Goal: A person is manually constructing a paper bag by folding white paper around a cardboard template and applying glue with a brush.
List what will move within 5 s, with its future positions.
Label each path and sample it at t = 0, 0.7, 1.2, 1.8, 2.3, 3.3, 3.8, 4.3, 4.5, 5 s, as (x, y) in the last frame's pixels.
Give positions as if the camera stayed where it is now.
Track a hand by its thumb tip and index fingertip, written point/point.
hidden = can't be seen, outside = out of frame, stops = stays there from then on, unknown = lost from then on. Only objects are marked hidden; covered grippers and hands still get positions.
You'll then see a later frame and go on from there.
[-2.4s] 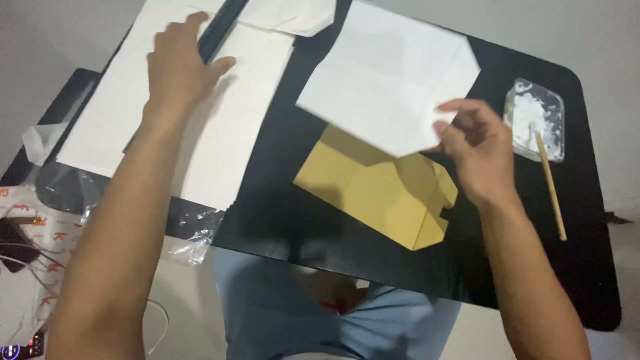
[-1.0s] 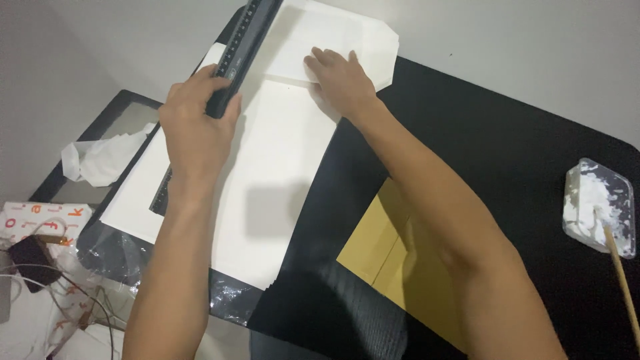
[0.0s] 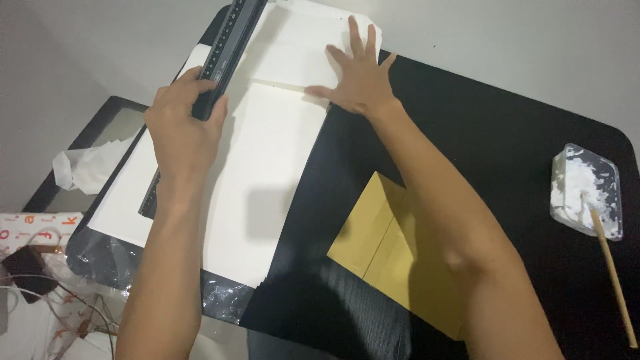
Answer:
black ruler: (205, 102) (202, 101) (204, 101) (223, 110) (225, 113) (225, 108) (217, 135) (221, 131) (224, 121) (224, 118)
finished white paper bag: (310, 48) (307, 43) (303, 39) (300, 40) (305, 53) stops
white paper sheet: (225, 170) (225, 170) (225, 170) (225, 170) (225, 170) (225, 170) (224, 169) (223, 160) (226, 158) (268, 180)
left hand: (222, 99)/(214, 87) (221, 99)/(214, 87) (221, 102)/(213, 88) (229, 120)/(226, 112) (235, 124)/(227, 105) (226, 123)/(224, 97) (192, 195)/(184, 157) (189, 205)/(193, 185) (182, 197)/(181, 182) (179, 193)/(192, 182)
right hand: (305, 92)/(329, 46) (305, 86)/(336, 51) (299, 81)/(334, 47) (298, 80)/(335, 41) (312, 117)/(313, 86) (252, 276)/(235, 217) (246, 253)/(230, 224) (262, 221)/(259, 211) (266, 223)/(263, 217) (322, 244)/(314, 248)

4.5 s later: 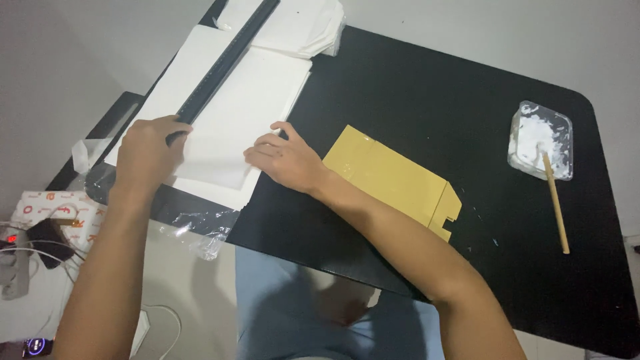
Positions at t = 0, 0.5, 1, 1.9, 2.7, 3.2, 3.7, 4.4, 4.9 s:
black ruler: (217, 74) (217, 74) (230, 76) stops
white paper sheet: (220, 112) (253, 123) (353, 195) (323, 107) (337, 161) (343, 186) (350, 220) (375, 219) (375, 219)
yellow cardboard template: (390, 180) (390, 180) (390, 180) (385, 198) (400, 242) (570, 181) (449, 168) (399, 167) (417, 157)
left hand: (183, 136)/(181, 126) (181, 136)/(191, 128) (243, 125)/(270, 133) (249, 82)/(253, 78) unknown
right hand: (252, 163)/(251, 159) (296, 170)/(290, 175) (446, 194)/(454, 180) (392, 197)/(422, 152) (429, 216)/(444, 176) (609, 219)/(626, 215) (497, 189)/(502, 184) (430, 172)/(435, 163) (451, 165)/(455, 160)

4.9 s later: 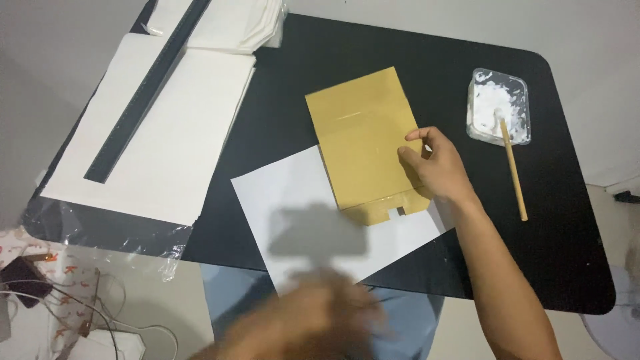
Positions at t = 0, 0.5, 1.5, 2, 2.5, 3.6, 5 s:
white paper sheet: (335, 215) (344, 214) (344, 197) (344, 192) stops
yellow cardboard template: (366, 145) (345, 165) (348, 160) stops
left hand: (374, 326)/(379, 335) (289, 185)/(295, 173) (310, 139)/(305, 129) (297, 137)/(296, 124) (301, 152)/(303, 144) (306, 156)/(302, 145) (305, 157)/(303, 147)
right hand: (404, 147)/(409, 141) (381, 167)/(399, 135) (378, 164)/(397, 144) (379, 163)/(395, 138) (387, 166)/(396, 143) (390, 164)/(395, 145) (390, 169)/(395, 149)

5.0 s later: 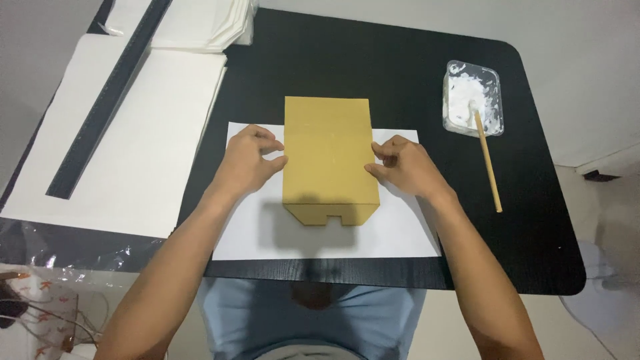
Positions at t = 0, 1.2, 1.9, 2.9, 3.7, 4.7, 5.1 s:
left hand: (283, 161)/(281, 150) (270, 151)/(242, 130) (247, 166)/(236, 169) (253, 154)/(258, 130) (326, 166)/(314, 135) (351, 226)/(357, 192) (369, 292)/(370, 238)
right hand: (369, 168)/(373, 147) (369, 174)/(380, 137) (369, 174)/(375, 144) (371, 171)/(371, 143) (367, 170)/(368, 143) (359, 177)/(367, 145) (360, 174)/(367, 141)

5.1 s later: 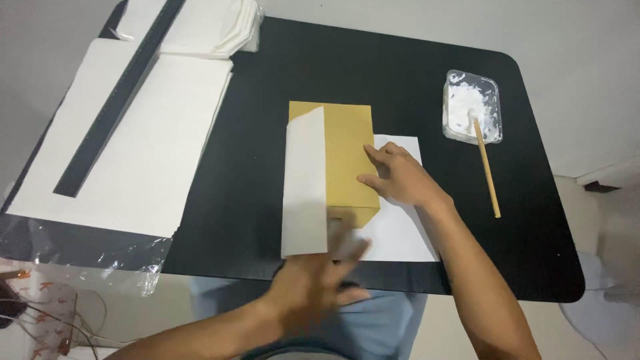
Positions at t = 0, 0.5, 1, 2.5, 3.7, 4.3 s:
left hand: (368, 294)/(369, 240) (294, 177)/(288, 158) (288, 171)/(281, 154) (284, 173)/(282, 155) (269, 180)/(256, 125) (273, 169)/(273, 186)
right hand: (360, 178)/(368, 146) (363, 179)/(370, 150) (369, 174)/(375, 147) (372, 173)/(375, 150) (369, 182)/(372, 155) (370, 178)/(372, 152)

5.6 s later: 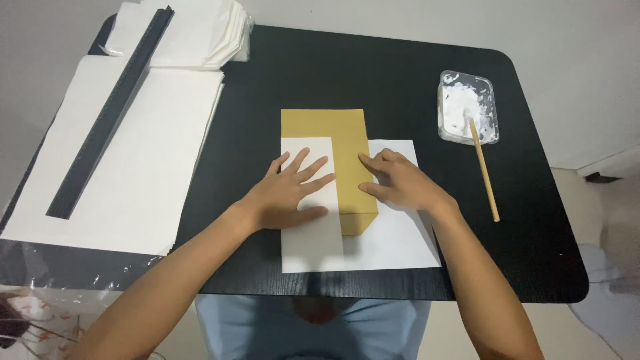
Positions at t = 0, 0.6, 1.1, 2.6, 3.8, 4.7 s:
yellow cardboard template: (343, 168) (343, 169) (343, 169) (343, 169) (343, 167) (319, 131)
left hand: (329, 209)/(335, 176) (328, 212)/(335, 176) (326, 218)/(335, 180) (324, 225)/(335, 185) (333, 228)/(337, 186) (333, 232)/(335, 180)
right hand: (362, 186)/(365, 161) (391, 163)/(405, 141) (411, 174)/(437, 133) (373, 188)/(371, 185) (419, 181)/(430, 183) (340, 190)/(338, 189)

